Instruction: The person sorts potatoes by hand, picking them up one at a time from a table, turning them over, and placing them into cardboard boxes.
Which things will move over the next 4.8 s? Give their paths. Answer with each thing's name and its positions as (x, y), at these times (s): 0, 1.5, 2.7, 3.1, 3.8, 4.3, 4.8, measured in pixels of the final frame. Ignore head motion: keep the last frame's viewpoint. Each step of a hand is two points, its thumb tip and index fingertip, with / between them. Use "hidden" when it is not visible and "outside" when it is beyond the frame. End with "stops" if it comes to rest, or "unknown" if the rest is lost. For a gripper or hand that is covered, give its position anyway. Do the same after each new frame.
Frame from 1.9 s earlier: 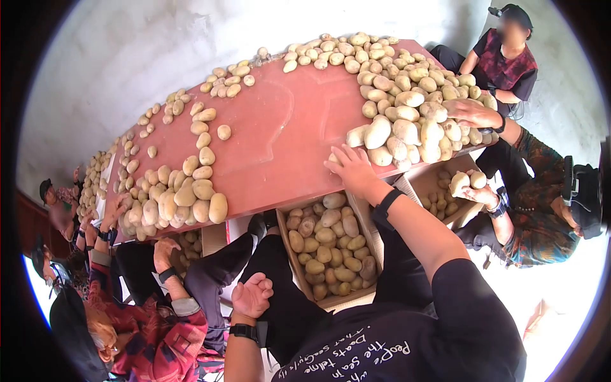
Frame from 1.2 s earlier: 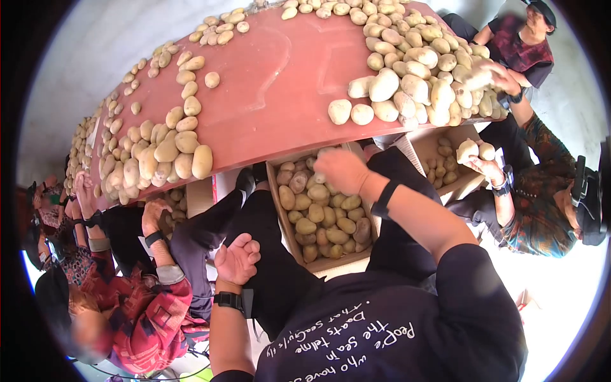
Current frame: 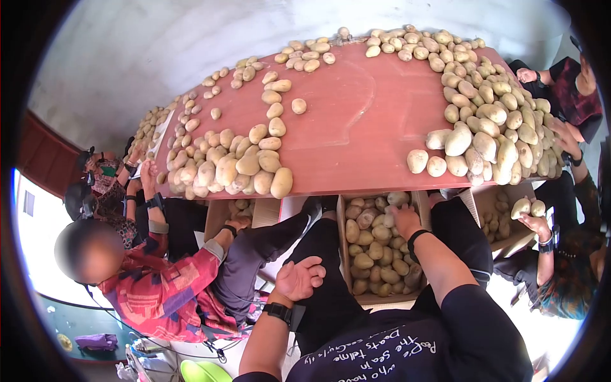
tapered yellow potato: hidden hidden hidden (351, 199) (356, 175) stops
yellow oval potato: hidden hidden hidden (353, 233) (338, 173) stops
left hand: (288, 261)/(319, 259) (383, 185)/(370, 155) (371, 270)/(370, 254) (356, 248)/(350, 229) (346, 190)/(332, 161) (350, 220)/(343, 207) (370, 267)/(370, 267)
right hand: (398, 218)/(393, 210) (398, 176)/(395, 155) (384, 249)/(388, 237) (358, 201)/(354, 197) (373, 208)/(370, 205) (383, 269)/(383, 268) (388, 273)/(387, 270)

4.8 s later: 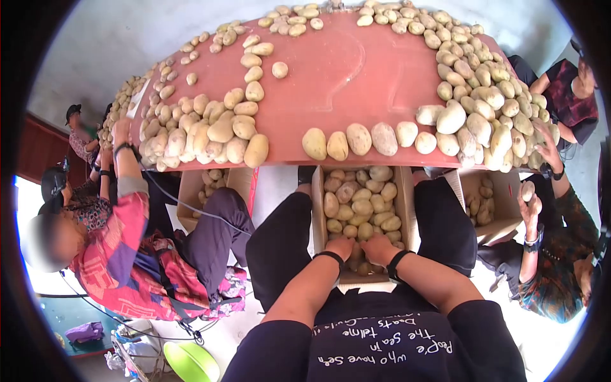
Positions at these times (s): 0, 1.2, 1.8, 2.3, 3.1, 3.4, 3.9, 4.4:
small yellow potato: hidden hidden hidden hidden (270, 166) (275, 144) stops
left hand: (349, 245)/(348, 245) (293, 153)/(280, 140) (296, 168)/(280, 161) (357, 244)/(355, 238) (281, 172)/(267, 164) (276, 147)/(266, 140) (277, 195)/(270, 184) (272, 259)/(279, 247)
right hand: (368, 252)/(367, 249) (361, 235)/(358, 224) (380, 246)/(378, 245) (374, 244)/(373, 241) (359, 235)/(355, 232) (359, 232)/(355, 232) (559, 336)/(519, 354) unknown

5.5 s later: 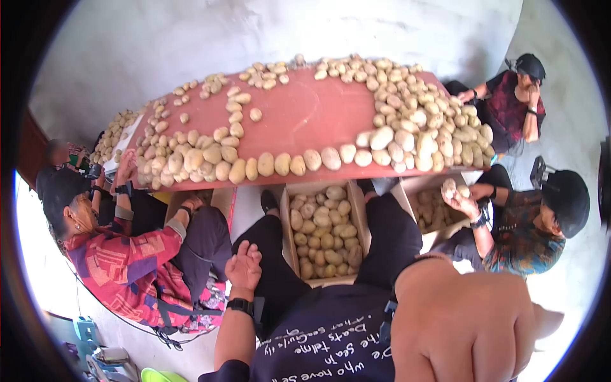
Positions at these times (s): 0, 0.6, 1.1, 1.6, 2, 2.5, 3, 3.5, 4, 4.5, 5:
long pale potato: hidden hidden hidden (336, 163) (333, 133) (332, 140) stops
round yellowish potato: hidden hidden hidden hidden hidden hidden hidden hidden (310, 133) (318, 144) (318, 144)
left hand: (233, 257)/(245, 241) (236, 252)/(251, 238) (236, 247)/(251, 234) (235, 249)/(251, 237) (237, 250)/(253, 237) (235, 248)/(250, 235) (234, 246)/(252, 235) (232, 243)/(250, 231) stops
right hand: (563, 316)/(491, 371) (314, 227)/(317, 230) (330, 254)/(326, 251) (348, 152)/(339, 153) (336, 124)/(336, 124) (337, 135)/(334, 134) (324, 216)/(318, 211) (321, 229)/(317, 216) (311, 139)/(312, 126) (300, 181)/(296, 179) (293, 225)/(299, 205)

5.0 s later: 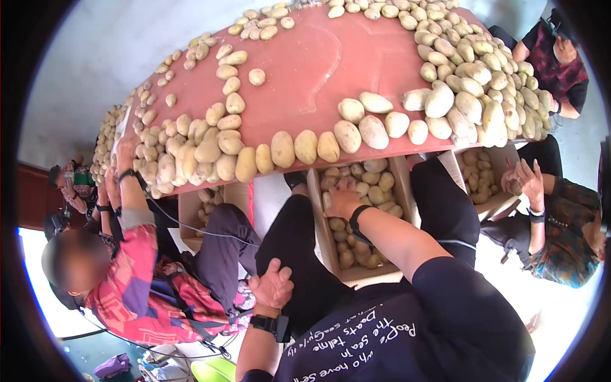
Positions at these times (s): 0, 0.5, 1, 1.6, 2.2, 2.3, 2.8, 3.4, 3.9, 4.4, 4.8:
blotchy brownish potato: hidden hidden (349, 236) (300, 117) (324, 111) stops
pale oval potato: hidden hidden (343, 211) (385, 97) (382, 95) (386, 90) stops
large yellow potato: hidden hidden hidden hidden hidden hidden hidden hidden (352, 207) (286, 111) (298, 113)
left hand: (252, 277)/(275, 259) (252, 279)/(274, 259) (311, 236)/(328, 227) (304, 122)/(299, 102) (325, 114)/(314, 105) (321, 116)/(313, 109) (347, 219)/(343, 204) (346, 210)/(349, 201) (352, 208)/(345, 194) (279, 90)/(276, 102) (295, 103)/(284, 104)
right hand: (327, 216)/(332, 186) (335, 216)/(333, 197) (358, 254)/(347, 226) (394, 92)/(394, 83) (399, 91)/(395, 86) (403, 111)/(398, 102) (366, 201)/(363, 194) (360, 197)/(355, 192) (362, 203)/(357, 197) (361, 200)/(357, 196) (367, 199)/(356, 193)

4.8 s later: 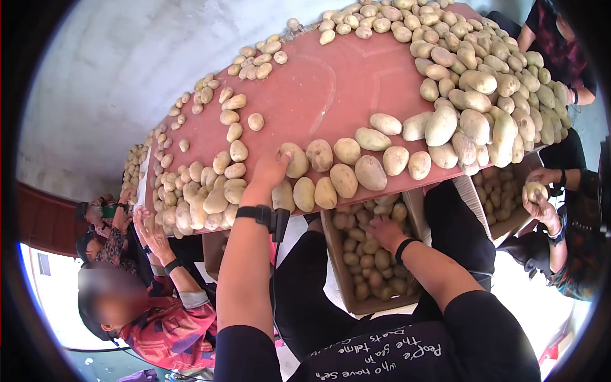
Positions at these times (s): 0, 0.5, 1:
yellow potato: hidden (359, 234) (286, 233)
yellow potato: hidden (367, 252) (354, 249)
left hand: (288, 151)/(280, 151) (350, 255)/(348, 245) (280, 232)/(292, 215)
right hand: (378, 233)/(368, 227) (359, 249)/(357, 225) (353, 260)/(354, 245)

